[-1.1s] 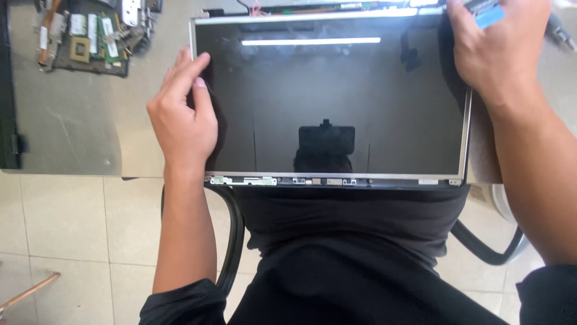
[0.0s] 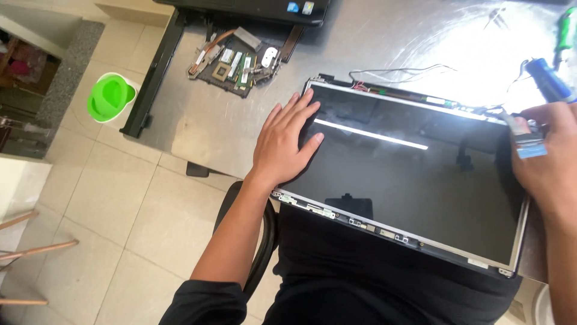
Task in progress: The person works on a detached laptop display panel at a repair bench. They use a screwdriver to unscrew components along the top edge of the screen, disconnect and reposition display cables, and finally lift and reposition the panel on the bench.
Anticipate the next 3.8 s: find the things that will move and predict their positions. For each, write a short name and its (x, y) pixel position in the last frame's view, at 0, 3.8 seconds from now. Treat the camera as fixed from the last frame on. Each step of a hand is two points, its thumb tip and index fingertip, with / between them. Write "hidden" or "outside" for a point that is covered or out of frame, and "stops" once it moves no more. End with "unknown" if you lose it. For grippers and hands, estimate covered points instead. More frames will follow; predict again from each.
right hand: (520, 119)/(524, 118) outside

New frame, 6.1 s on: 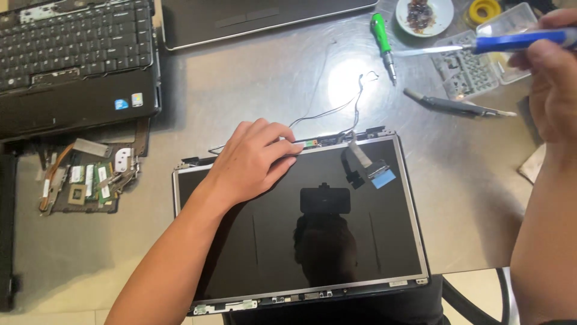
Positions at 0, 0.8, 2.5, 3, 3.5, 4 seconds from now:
blue-handled screwdriver: (491, 44) hidden hidden hidden (431, 247) (446, 265)
left hand: (292, 158)/(295, 153) (293, 149)/(297, 144) (291, 211)/(294, 212) (313, 255)/(310, 221) (311, 310)/(315, 288) (332, 292)/(336, 272)

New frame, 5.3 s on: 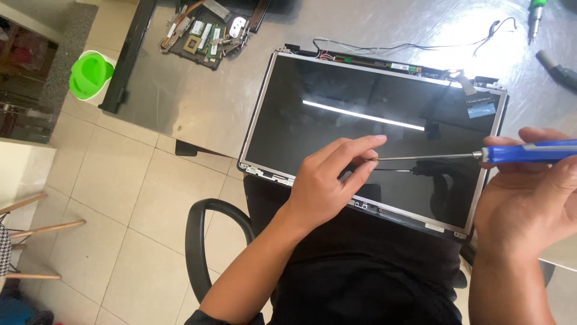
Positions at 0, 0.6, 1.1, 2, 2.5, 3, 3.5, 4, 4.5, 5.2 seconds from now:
blue-handled screwdriver: (491, 154) (559, 171) outside (549, 71) (510, 95) (499, 89) (481, 35) (485, 17) (485, 6) (485, 4)
left hand: (371, 163)/(381, 142) (375, 131)/(387, 105) (391, 66)/(397, 66) (398, 100)/(403, 66) (401, 98)/(412, 68) stops
right hand: (576, 164)/(554, 141) outside outside unknown

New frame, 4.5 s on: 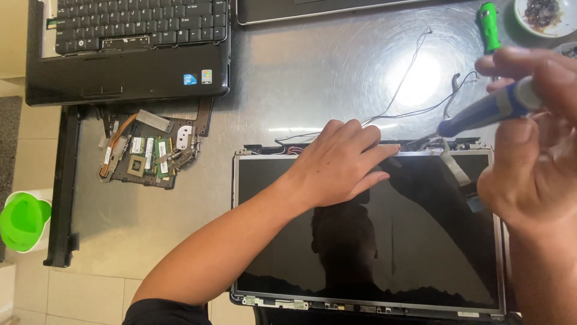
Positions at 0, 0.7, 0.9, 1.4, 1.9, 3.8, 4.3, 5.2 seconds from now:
blue-handled screwdriver: (469, 118) (471, 119) (476, 116) (488, 112) (490, 120) hidden hidden (457, 125)
left hand: (384, 176)/(393, 148) (386, 174)/(393, 146) (386, 175)/(391, 147) (383, 166)/(386, 147) (380, 159)/(381, 153) (397, 212)/(366, 160) (396, 210)/(371, 160) (401, 204)/(385, 148)
right hand: (518, 127)/(540, 67) (465, 134)/(537, 83) (513, 135)/(547, 74) (550, 101)/(534, 65) (558, 105)/(538, 71) unknown

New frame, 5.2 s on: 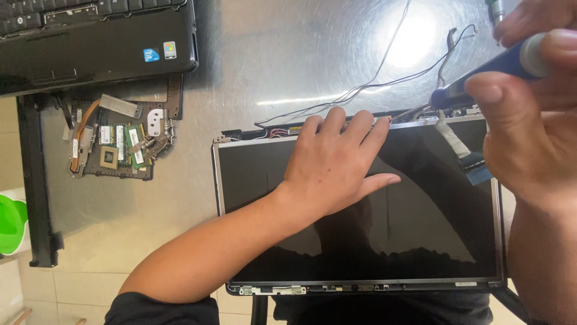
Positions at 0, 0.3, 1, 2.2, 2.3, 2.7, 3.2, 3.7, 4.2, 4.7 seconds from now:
blue-handled screwdriver: (466, 88) (458, 86) (469, 82) (462, 83) (463, 78) (460, 70) (464, 85) (441, 82) outside outside
left hand: (399, 178)/(380, 119) (399, 178)/(378, 121) (397, 176)/(379, 122) (397, 175)/(379, 122) (396, 175)/(379, 121) (396, 176)/(380, 120) (394, 175)/(381, 120) (397, 175)/(378, 122) (388, 174)/(385, 122) (382, 171)/(384, 120)
right hand: (492, 81)/(547, 42) (479, 74)/(543, 38) (462, 79)/(533, 29) (466, 65)/(539, 36) (466, 67)/(538, 29) (511, 50)/(543, 12) (441, 77)/(539, 55) (431, 91)/(472, 54) unknown

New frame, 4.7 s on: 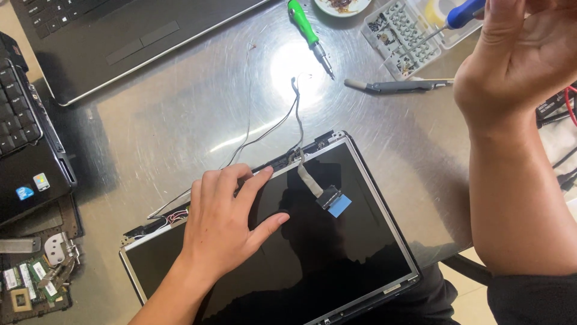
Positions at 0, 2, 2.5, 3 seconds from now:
blue-handled screwdriver: (453, 21) hidden hidden (488, 19)

